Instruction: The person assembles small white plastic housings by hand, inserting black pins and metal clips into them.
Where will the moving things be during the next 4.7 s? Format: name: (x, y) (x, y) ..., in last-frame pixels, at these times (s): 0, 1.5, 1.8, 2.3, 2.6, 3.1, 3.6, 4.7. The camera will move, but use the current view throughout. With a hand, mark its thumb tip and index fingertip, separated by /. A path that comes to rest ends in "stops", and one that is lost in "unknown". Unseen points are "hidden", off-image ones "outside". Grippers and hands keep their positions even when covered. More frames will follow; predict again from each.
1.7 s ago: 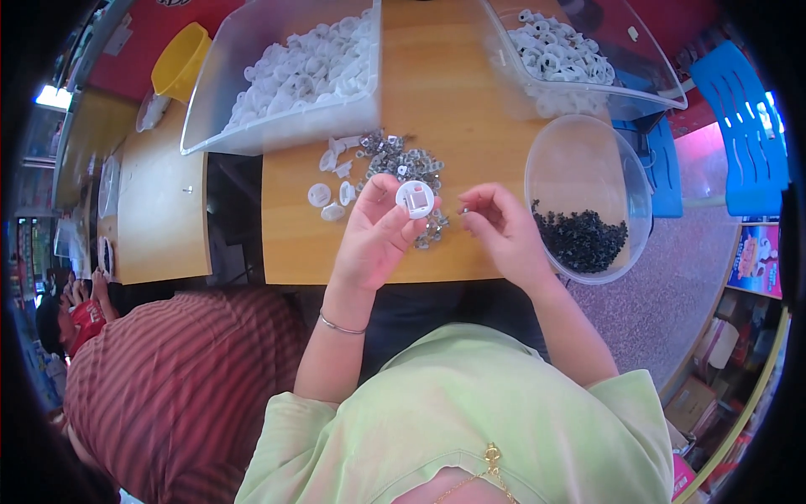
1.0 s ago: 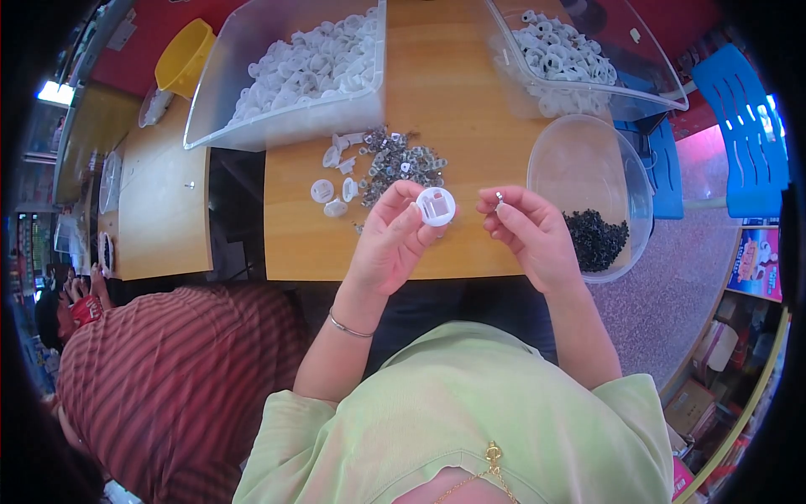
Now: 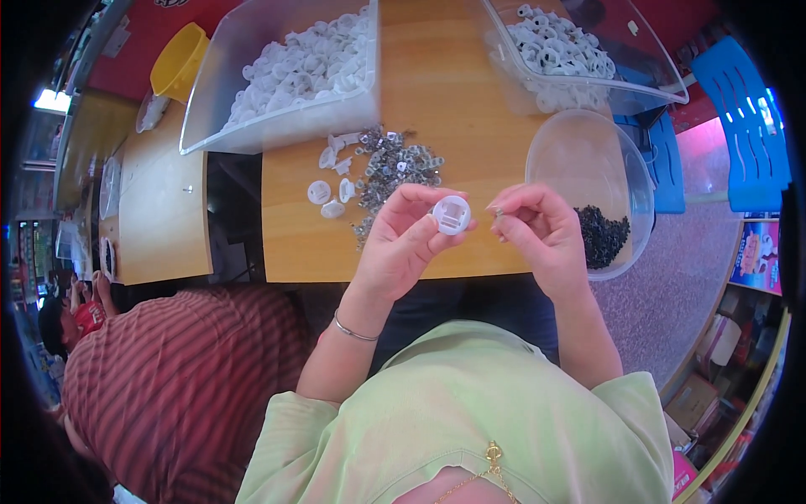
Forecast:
round white plastic housing: (451, 215) (462, 227) (463, 227) (464, 227) (463, 223) (464, 222) (462, 214) (463, 213)
small metal clip: (499, 214) (464, 230) (466, 230) (465, 229) (463, 226) (462, 230) (464, 212) (465, 213)
left hand: (431, 217)/(440, 188) (445, 215)/(464, 207) (450, 220)/(467, 204) (452, 224)/(467, 207) (452, 225)/(466, 203) (458, 233)/(466, 212) (450, 219)/(460, 193) (455, 221)/(464, 194)
right hand: (506, 221)/(507, 204) (481, 240)/(479, 230) (481, 237)/(480, 225) (479, 235)/(483, 223) (479, 230)/(480, 221) (475, 229)/(481, 225) (483, 224)/(482, 196) (482, 220)/(482, 198)

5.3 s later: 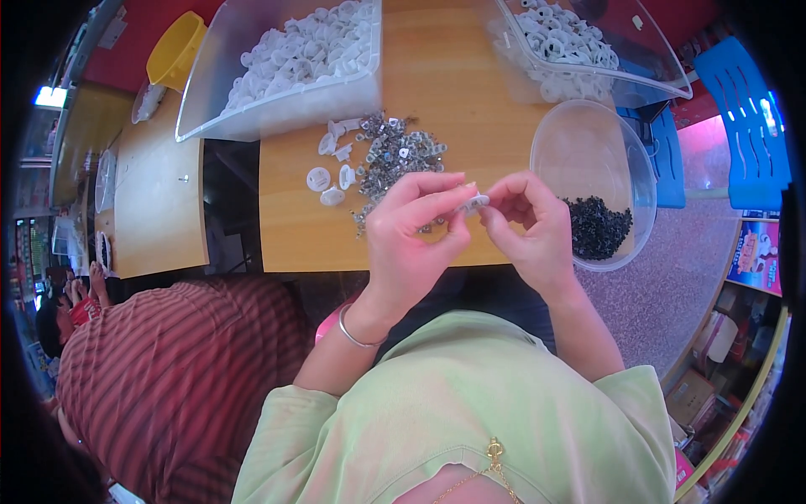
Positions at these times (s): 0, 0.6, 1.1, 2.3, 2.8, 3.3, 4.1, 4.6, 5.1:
round white plastic housing: (475, 203) (475, 207) (471, 208) (470, 208) (476, 216) (484, 224) (486, 223) (488, 234) (491, 238)
small metal clip: hidden hidden hidden (472, 208) (477, 217) (484, 224) (487, 223) hidden hidden
small black pin: hidden hidden hidden hidden (562, 195) (530, 209) (519, 217) (496, 230) (494, 230)
left hand: (462, 212)/(474, 183) (463, 216)/(475, 189) (463, 215)/(474, 188) (464, 219)/(474, 189) (459, 209)/(479, 184) (462, 212)/(484, 192) (468, 217)/(489, 190) (475, 222)/(496, 209) (479, 226)/(501, 216)
right hand: (488, 205)/(493, 193) (486, 210)/(499, 201) (488, 211)/(497, 201) (566, 203)/(569, 194) (569, 196)/(565, 186) (540, 206)/(538, 195) (518, 227)/(530, 209) (496, 238)/(510, 222) (494, 236)/(509, 222)

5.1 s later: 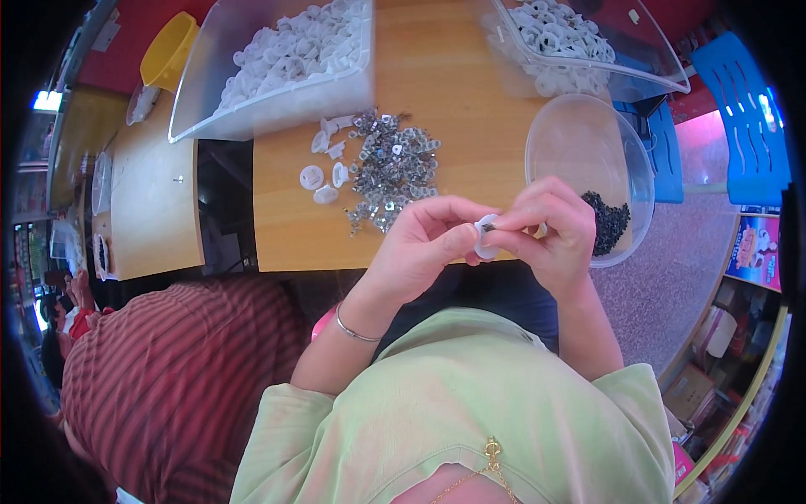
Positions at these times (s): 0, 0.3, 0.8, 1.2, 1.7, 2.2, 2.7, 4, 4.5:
round white plastic housing: (485, 236) (489, 232) (489, 215) (484, 213) (484, 208) (478, 206) (482, 216) (470, 211) (543, 128)
small black pin: (489, 227) (488, 223) (486, 208) (480, 210) (480, 210) hidden hidden hidden hidden
left hand: (473, 223)/(495, 213) (473, 220)/(493, 206) (473, 212)/(484, 194) (475, 220)/(483, 191) (475, 216)/(480, 191) (473, 219)/(463, 217) (471, 224)/(465, 220) (470, 220)/(454, 211) (457, 255)/(444, 254)
right hand: (488, 233)/(504, 218) (489, 235)/(504, 212) (495, 210)/(500, 191) (490, 213)/(495, 195) (489, 211)/(496, 194) (483, 210)/(501, 199) (486, 223)/(500, 209) (481, 223)/(491, 214) (562, 139)/(572, 129)

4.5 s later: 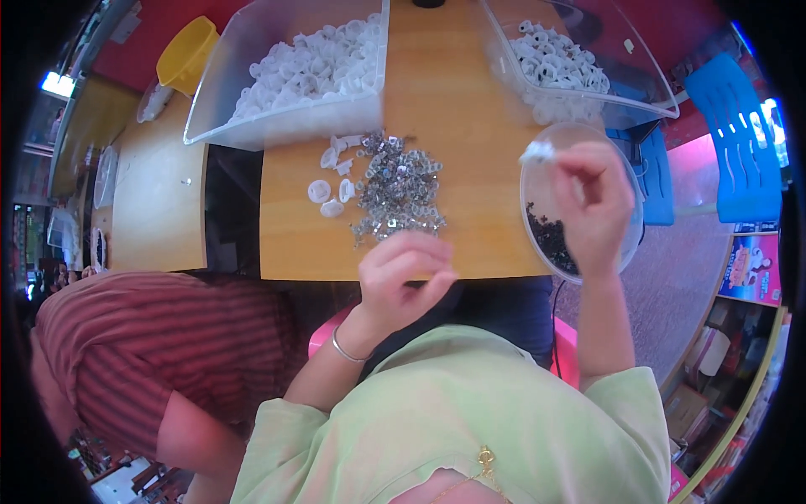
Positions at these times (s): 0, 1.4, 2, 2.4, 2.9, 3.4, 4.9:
left hand: (457, 266)/(444, 265) (430, 285)/(405, 269) (431, 309)/(403, 273) (432, 308)/(402, 279) (427, 303)/(398, 276) (413, 286)/(408, 264) (321, 204)/(318, 213)
right hand: (555, 163)/(564, 154) (476, 267)/(472, 261) (466, 260)/(461, 254) (480, 253)/(477, 245) (564, 206)/(562, 196) (540, 204)/(536, 198) (468, 222)/(470, 217)

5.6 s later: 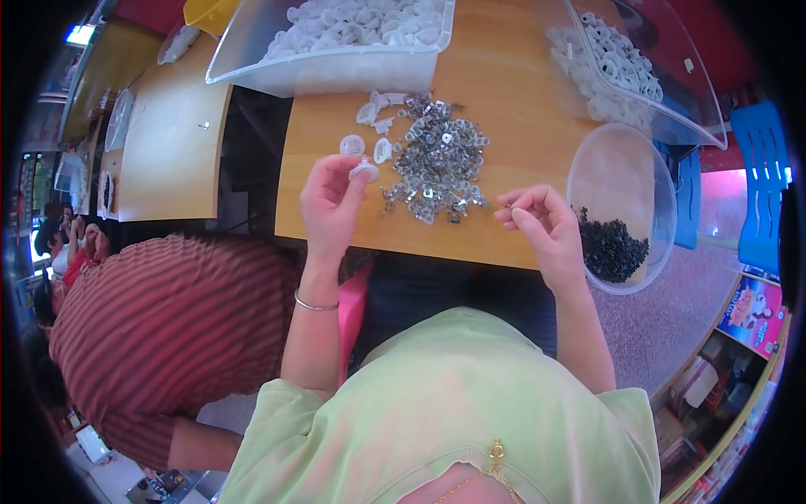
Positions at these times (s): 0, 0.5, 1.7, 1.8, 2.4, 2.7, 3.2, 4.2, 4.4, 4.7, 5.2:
round white plastic housing: (364, 170) (447, 203) (468, 212) (470, 212) (483, 230) (486, 236) (494, 244) (498, 233) stops
small metal clip: (509, 208) (510, 216) (510, 216) (511, 216) (520, 227) (519, 233) (497, 252) (497, 239) stops
left hand: (367, 169)/(364, 163) (437, 188)/(454, 176) (447, 204)/(469, 188) (447, 205)/(468, 190) (465, 229)/(473, 215) (467, 232)/(479, 213) (472, 231)/(492, 221) (484, 237)/(495, 220) stops
right hand: (518, 208)/(519, 204) (519, 219)/(520, 210) (518, 224)/(520, 209) (519, 224)/(520, 209) (526, 233)/(530, 218) (527, 244)/(532, 228) (510, 261)/(515, 252) (508, 243)/(518, 233) stops

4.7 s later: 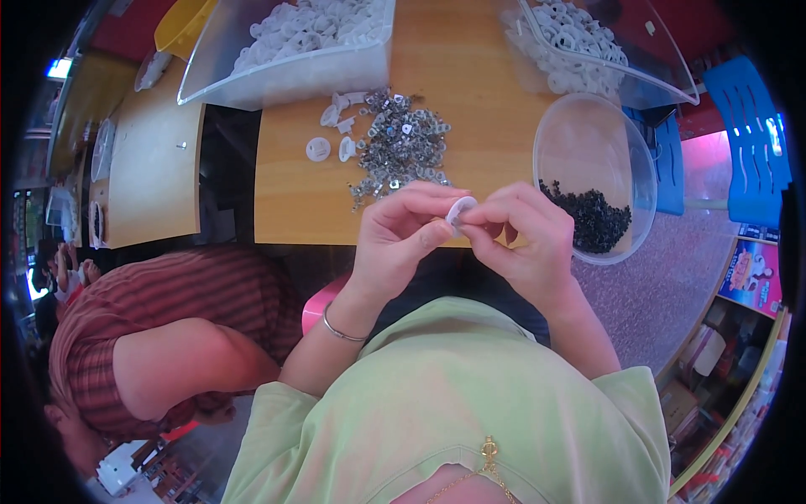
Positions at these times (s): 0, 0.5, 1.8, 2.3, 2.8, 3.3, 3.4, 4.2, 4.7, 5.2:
round white plastic housing: (461, 212) (456, 211) (462, 209) (459, 197) (457, 197) (461, 195) (461, 196) (462, 202) (460, 198) (464, 205)
small metal clip: (457, 222) (455, 217) (461, 213) (460, 201) (458, 199) (460, 201) (461, 201) (464, 203) (463, 197) (465, 205)
left hand: (451, 226)/(457, 206) (448, 224)/(452, 204) (449, 216)/(460, 200) (450, 205)/(460, 177) (449, 202)/(458, 174) (454, 206)/(462, 172) (453, 208)/(462, 174) (458, 211)/(468, 180) (456, 212)/(464, 175) (459, 219)/(469, 182)
right hand: (471, 221)/(478, 212) (470, 218)/(479, 213) (468, 214)/(479, 186) (477, 201)/(482, 186) (475, 200)/(482, 188) (478, 201)/(486, 188) (476, 202)/(485, 190) (506, 201)/(509, 191) (562, 198)/(564, 183) (579, 181)/(576, 173)

